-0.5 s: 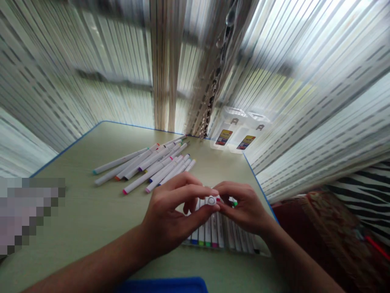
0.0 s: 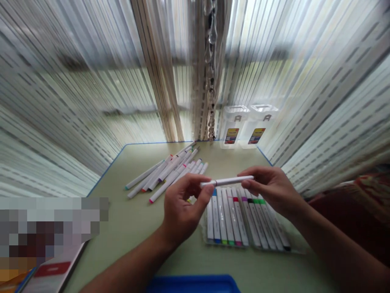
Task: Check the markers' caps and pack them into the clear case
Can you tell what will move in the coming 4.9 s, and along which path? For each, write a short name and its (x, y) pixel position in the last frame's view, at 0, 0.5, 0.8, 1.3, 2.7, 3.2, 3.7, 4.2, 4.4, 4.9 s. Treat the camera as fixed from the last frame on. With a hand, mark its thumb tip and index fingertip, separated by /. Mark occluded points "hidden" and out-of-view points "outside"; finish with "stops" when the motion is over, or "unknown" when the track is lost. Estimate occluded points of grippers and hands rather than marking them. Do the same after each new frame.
white marker with dark red end: (227, 181) (236, 185) (233, 196) (235, 212) (232, 174) (238, 211) (261, 194) (300, 214) (291, 216) (282, 212)
left hand: (213, 187)/(210, 184) (221, 197)/(224, 194) (221, 200)/(226, 197) (229, 204)/(232, 207) (214, 181)/(215, 177) (220, 185)/(221, 181) (228, 190)/(226, 180) (287, 259)/(288, 254) (300, 272)/(297, 261) (297, 250)/(299, 241)
right hand: (240, 184)/(237, 180) (245, 184)/(245, 177) (237, 204)/(236, 197) (238, 217)/(238, 212) (252, 168)/(254, 171) (229, 201)/(223, 199) (255, 185)/(246, 161) (296, 190)/(290, 179) (286, 193)/(282, 184) (272, 193)/(270, 188)

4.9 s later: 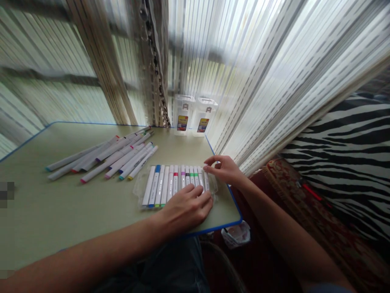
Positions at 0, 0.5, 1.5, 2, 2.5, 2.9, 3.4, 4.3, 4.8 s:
clear plastic marker case: (179, 183) (179, 183) (179, 183) (179, 183) (179, 183) (175, 187) (174, 195) (174, 196) (177, 195)
left hand: (207, 204)/(212, 199) (207, 205)/(211, 200) (208, 210)/(211, 206) (114, 202)/(116, 190) (122, 193)/(123, 181) (116, 192)/(124, 184) (110, 197)/(123, 188) (136, 226)/(132, 187) (140, 226)/(135, 192)
right hand: (203, 169)/(204, 166) (201, 171)/(203, 169) (206, 168)/(206, 165) (223, 181)/(223, 175) (225, 186)/(224, 179) (224, 184)/(219, 178) (219, 184)/(215, 178) (169, 182)/(167, 175) (143, 199)/(145, 179)

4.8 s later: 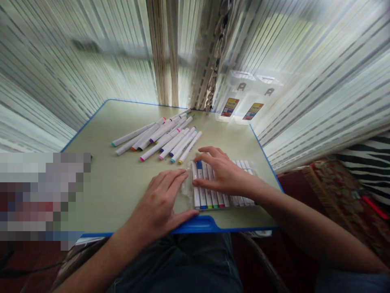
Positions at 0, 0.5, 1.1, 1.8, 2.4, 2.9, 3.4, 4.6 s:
right hand: (196, 183)/(195, 164) (197, 175)/(198, 159) (200, 174)/(200, 160) (207, 162)/(207, 160) (209, 161)/(208, 163) (212, 157)/(208, 162) (213, 154)/(211, 160) (218, 151)/(219, 162)

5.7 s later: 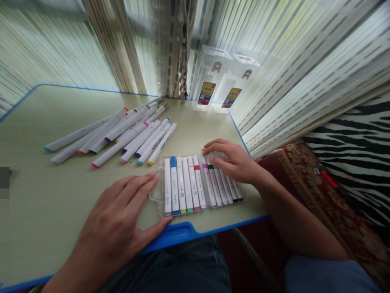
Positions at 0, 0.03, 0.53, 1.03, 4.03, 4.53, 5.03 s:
right hand: (212, 159)/(204, 158) (212, 158)/(205, 158) (215, 158)/(208, 158) (218, 154)/(212, 158) (226, 145)/(222, 157) (228, 144)/(225, 157) (235, 143)/(235, 150)

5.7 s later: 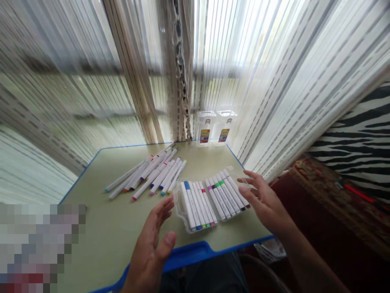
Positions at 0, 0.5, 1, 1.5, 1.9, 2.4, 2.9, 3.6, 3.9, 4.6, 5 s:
clear plastic marker case: (210, 202) (221, 193) (211, 195) (195, 206) (195, 212) (194, 218) (196, 211) (184, 202) (174, 193) (186, 174) (182, 181)
left hand: (172, 226)/(171, 201) (219, 226)/(217, 190) (200, 211)/(197, 187) (176, 206)/(177, 191) (176, 209)/(175, 196) (175, 211)/(175, 201) (173, 220)/(173, 205) (203, 240)/(188, 193) (173, 209)/(174, 190) (167, 162)/(175, 165) (156, 170)/(167, 164)
right hand: (240, 185)/(242, 173) (226, 207)/(237, 171) (217, 203)/(218, 170) (208, 214)/(202, 197) (211, 207)/(211, 190) (210, 211)/(210, 198) (210, 222)/(210, 205) (197, 225)/(191, 211) (186, 225)/(178, 210) (197, 155)/(193, 164) (202, 164)/(190, 164)

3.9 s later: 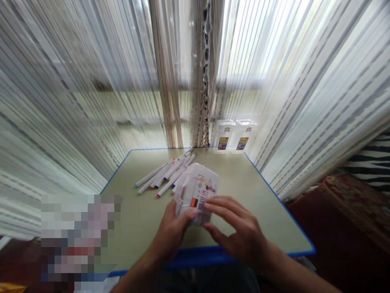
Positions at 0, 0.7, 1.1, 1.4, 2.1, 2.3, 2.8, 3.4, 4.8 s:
clear plastic marker case: (196, 194) (207, 177) (203, 183) (204, 183) (205, 185) (206, 186) (207, 179) (205, 170) (206, 177)
left hand: (196, 208)/(196, 191) (190, 165)/(196, 168) (182, 171)/(190, 167) (182, 173)/(191, 168) (184, 170)/(191, 174) (187, 171)/(193, 176) (191, 176)/(195, 167) (190, 187)/(192, 160) (188, 174)/(192, 165)
right hand: (209, 224)/(203, 208) (218, 160)/(213, 168) (222, 169)/(210, 169) (225, 170)/(213, 168) (222, 170)/(213, 172) (220, 169)/(214, 176) (221, 170)/(214, 163) (227, 182)/(219, 152) (223, 169)/(218, 158)

